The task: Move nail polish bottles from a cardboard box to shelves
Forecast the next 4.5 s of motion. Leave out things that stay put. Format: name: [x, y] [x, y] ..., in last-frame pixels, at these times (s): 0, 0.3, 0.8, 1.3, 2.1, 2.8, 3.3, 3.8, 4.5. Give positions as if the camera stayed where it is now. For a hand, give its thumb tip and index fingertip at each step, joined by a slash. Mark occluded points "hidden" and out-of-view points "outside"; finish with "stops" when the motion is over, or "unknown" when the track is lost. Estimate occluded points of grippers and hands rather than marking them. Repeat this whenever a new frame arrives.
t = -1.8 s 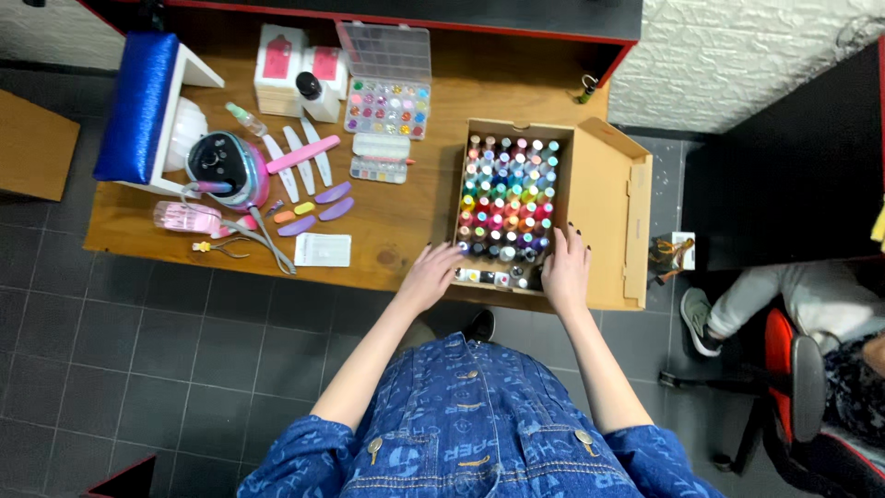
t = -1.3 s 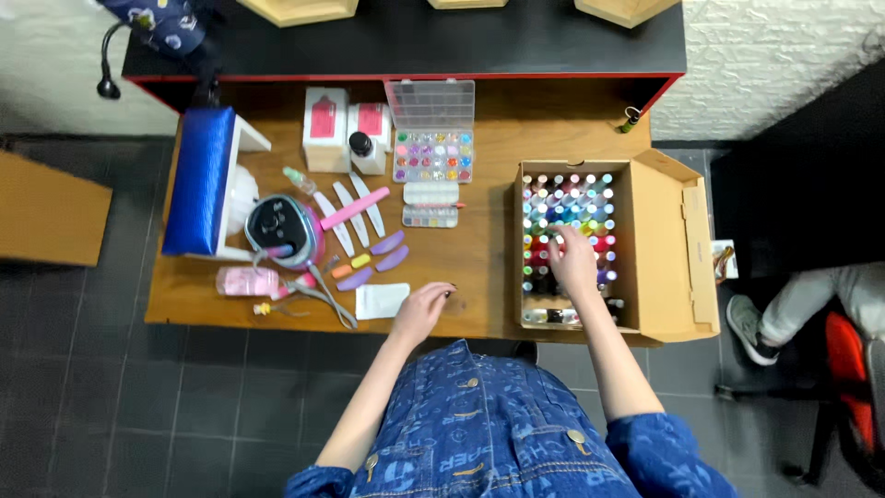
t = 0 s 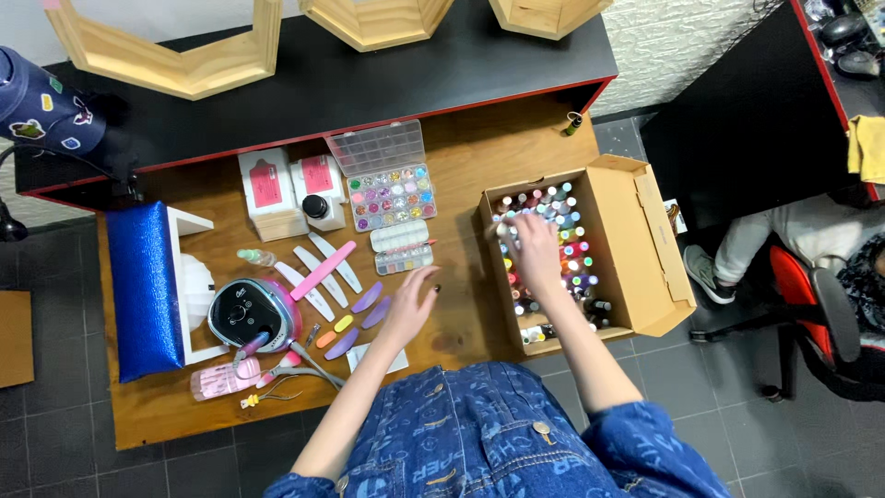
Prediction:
beige-gold nail polish bottle: [498, 230] [461, 284] [409, 304] [399, 312] [436, 293] [400, 315] [364, 327] [287, 327] [150, 279]
rose-brown nail polish bottle: hidden hidden hidden [507, 203] [458, 291] [418, 312] [384, 318] [312, 319] [173, 267]
black nail polish bottle: hidden hidden hidden hidden hidden [522, 202] [519, 201] [457, 205] [251, 158]
left hand: [432, 292]/[439, 269] [453, 299]/[456, 279] [411, 314]/[401, 293] [405, 321]/[391, 299] [452, 296]/[456, 277] [419, 313]/[423, 305] [384, 320]/[388, 310] [307, 318]/[318, 309] [167, 269]/[185, 259]
right hand: [501, 236]/[504, 224] [466, 288]/[465, 274] [509, 208]/[516, 195] [504, 205]/[510, 200] [470, 288]/[467, 278] [519, 203]/[526, 194] [515, 203]/[520, 199] [466, 200]/[469, 189] [244, 143]/[242, 128]

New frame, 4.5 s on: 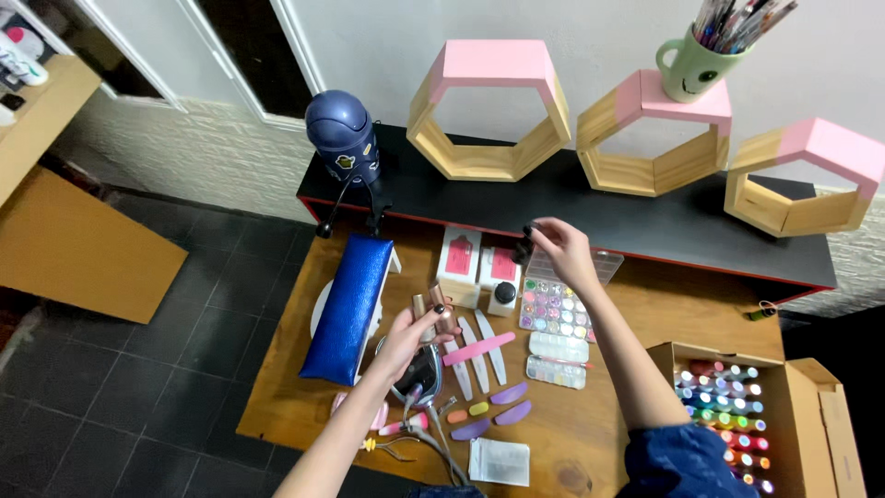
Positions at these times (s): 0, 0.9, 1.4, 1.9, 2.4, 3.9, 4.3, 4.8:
beige-gold nail polish bottle: [420, 310] [411, 271] [415, 265] [426, 225] [415, 246] [428, 240] [452, 218] [462, 212]
rose-brown nail polish bottle: [441, 308] [433, 273] [436, 268] [442, 221] [481, 158] [490, 144] stops
black nail polish bottle: [524, 245] [465, 145] stops
left hand: [444, 309]/[445, 304] [429, 268]/[435, 264] [434, 262]/[437, 257] [450, 226]/[440, 217] [435, 246]/[427, 235] [451, 249]/[441, 224] [464, 233]/[443, 196] [462, 235]/[444, 208]
right hand: [529, 233]/[530, 222] [464, 138]/[467, 132] [463, 142]/[473, 124] [442, 203]/[436, 198] [481, 149]/[484, 138] [491, 147]/[501, 127] [457, 206]/[450, 196] [463, 209]/[459, 197]

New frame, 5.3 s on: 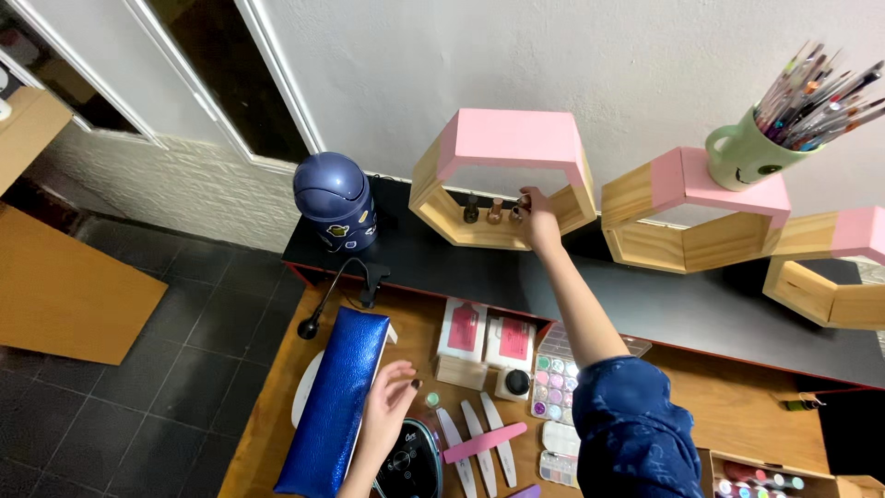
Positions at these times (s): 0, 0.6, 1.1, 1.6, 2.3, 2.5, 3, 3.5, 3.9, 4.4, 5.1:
coral-red nail polish bottle: hidden hidden hidden hidden [776, 490] [750, 463] outside outside outside outside outside
silver nail polish bottle: hidden hidden hidden hidden hidden hidden hidden hidden [772, 467] outside outside
mint-green nail polish bottle: hidden hidden hidden hidden hidden hidden hidden hidden hidden outside [793, 476]
left hand: [419, 390]/[413, 367] [415, 393]/[412, 374] [413, 401]/[410, 379] [512, 479]/[514, 454] outside outside outside outside outside outside outside
right hand: [523, 208]/[522, 189] [522, 209]/[521, 189] [537, 251]/[539, 228] outside/[627, 483] [772, 492]/[780, 487] [742, 463]/[756, 461] outside outside [768, 466]/[777, 469] outside [769, 468]/[785, 470]

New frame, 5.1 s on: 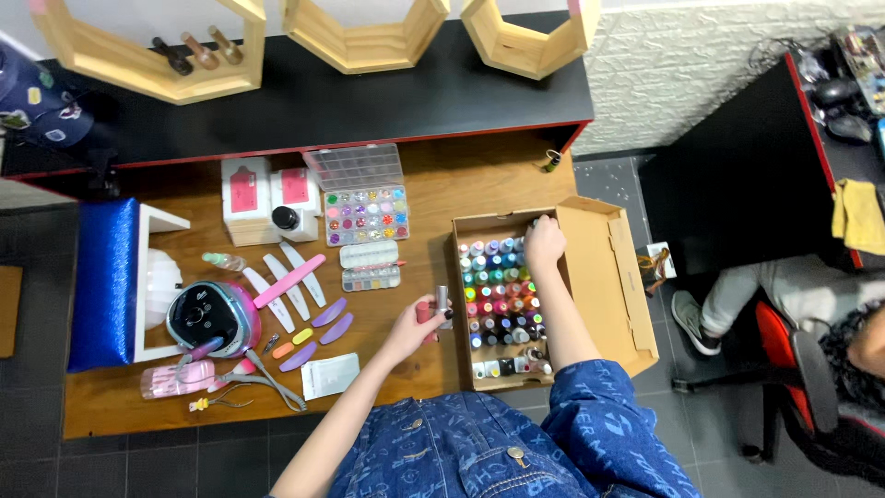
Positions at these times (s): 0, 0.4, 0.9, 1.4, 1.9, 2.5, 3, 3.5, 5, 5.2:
coral-red nail polish bottle: [425, 317] [405, 320] [386, 317] [308, 335] [223, 334] [134, 260] [134, 243] [149, 224] [155, 198] [164, 200]
silver nail polish bottle: [444, 307] [421, 306] [394, 305] [317, 328] [225, 314] [132, 238] [132, 223] [150, 200] [206, 61] [199, 62]
mint-green nail polish bottle: [535, 225] [533, 227] [426, 269] [295, 307] [174, 287] [162, 99] [176, 75] [167, 68] stops
left hand: [447, 317]/[442, 302] [431, 320]/[424, 304] [406, 306]/[404, 293] [321, 317]/[327, 312] [206, 291]/[232, 295] [133, 238]/[145, 232] [136, 225]/[147, 209] [160, 214]/[158, 201] [147, 192]/[151, 179] [156, 194]/[157, 178]
right hand: [529, 228]/[540, 225] [539, 228]/[545, 224] [446, 251]/[442, 240] [312, 277]/[311, 271] [192, 282]/[180, 262] [174, 99]/[164, 77] [183, 76]/[171, 59] [176, 77]/[164, 51] [208, 67]/[205, 49] [203, 68]/[199, 47]

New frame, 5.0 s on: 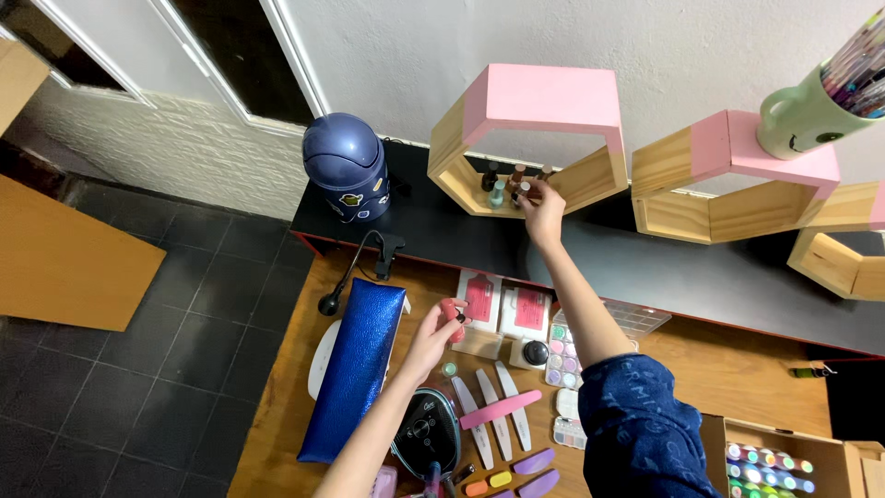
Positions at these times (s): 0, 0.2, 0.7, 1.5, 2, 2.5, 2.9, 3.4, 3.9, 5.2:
coral-red nail polish bottle: [452, 320] [455, 322] [481, 309] [544, 200] stops
left hand: [462, 321]/[462, 305] [464, 322]/[462, 302] [484, 312]/[476, 301] [440, 354]/[443, 344] [445, 355]/[449, 346] [446, 358]/[451, 348] [489, 382]/[490, 372] outside/[633, 493] outside outside
right hand: [521, 199]/[525, 184] [520, 201]/[525, 183] [483, 303]/[473, 290] [547, 194]/[547, 191] [548, 194]/[547, 190] [550, 207]/[555, 188] [611, 358]/[612, 343] outside outside outside

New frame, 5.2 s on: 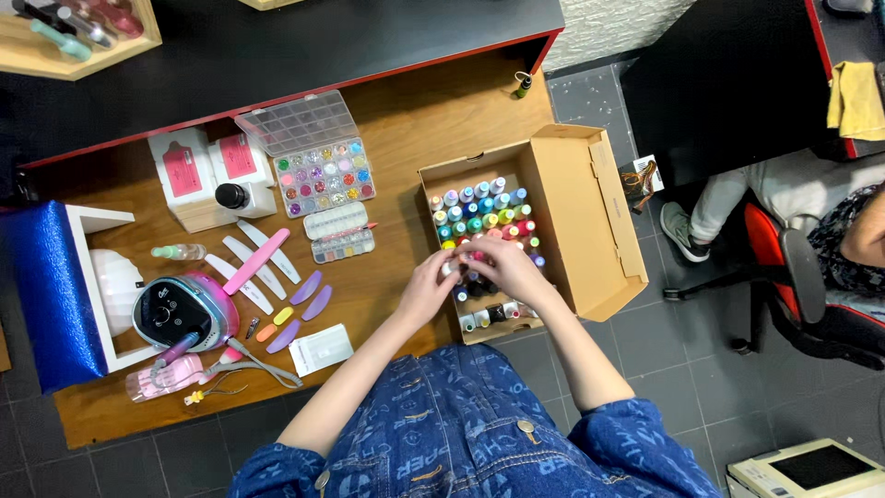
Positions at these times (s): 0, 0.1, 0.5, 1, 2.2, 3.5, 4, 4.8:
orange nail polish bottle: [454, 264] [448, 264] [413, 276] [411, 282] [384, 299] [284, 293] [216, 299] [252, 196]
light pink nail polish bottle: hidden hidden [499, 183] [482, 218] [402, 290] [305, 279] [239, 283] [275, 181]
dark pink nail polish bottle: hidden hidden hidden hidden [472, 195] [316, 262] [293, 198] outside
left hand: [459, 276]/[458, 253] [453, 276]/[452, 256] [412, 272]/[412, 260] [422, 275]/[424, 259] [396, 287]/[400, 272] [298, 278]/[304, 254] [224, 280]/[245, 255] [262, 174]/[279, 151]
right hand: [464, 268]/[456, 251] [463, 253]/[456, 233] [497, 191]/[496, 178] [493, 212]/[486, 203] [470, 200]/[470, 195] [319, 282]/[305, 250] [288, 238]/[290, 180] outside

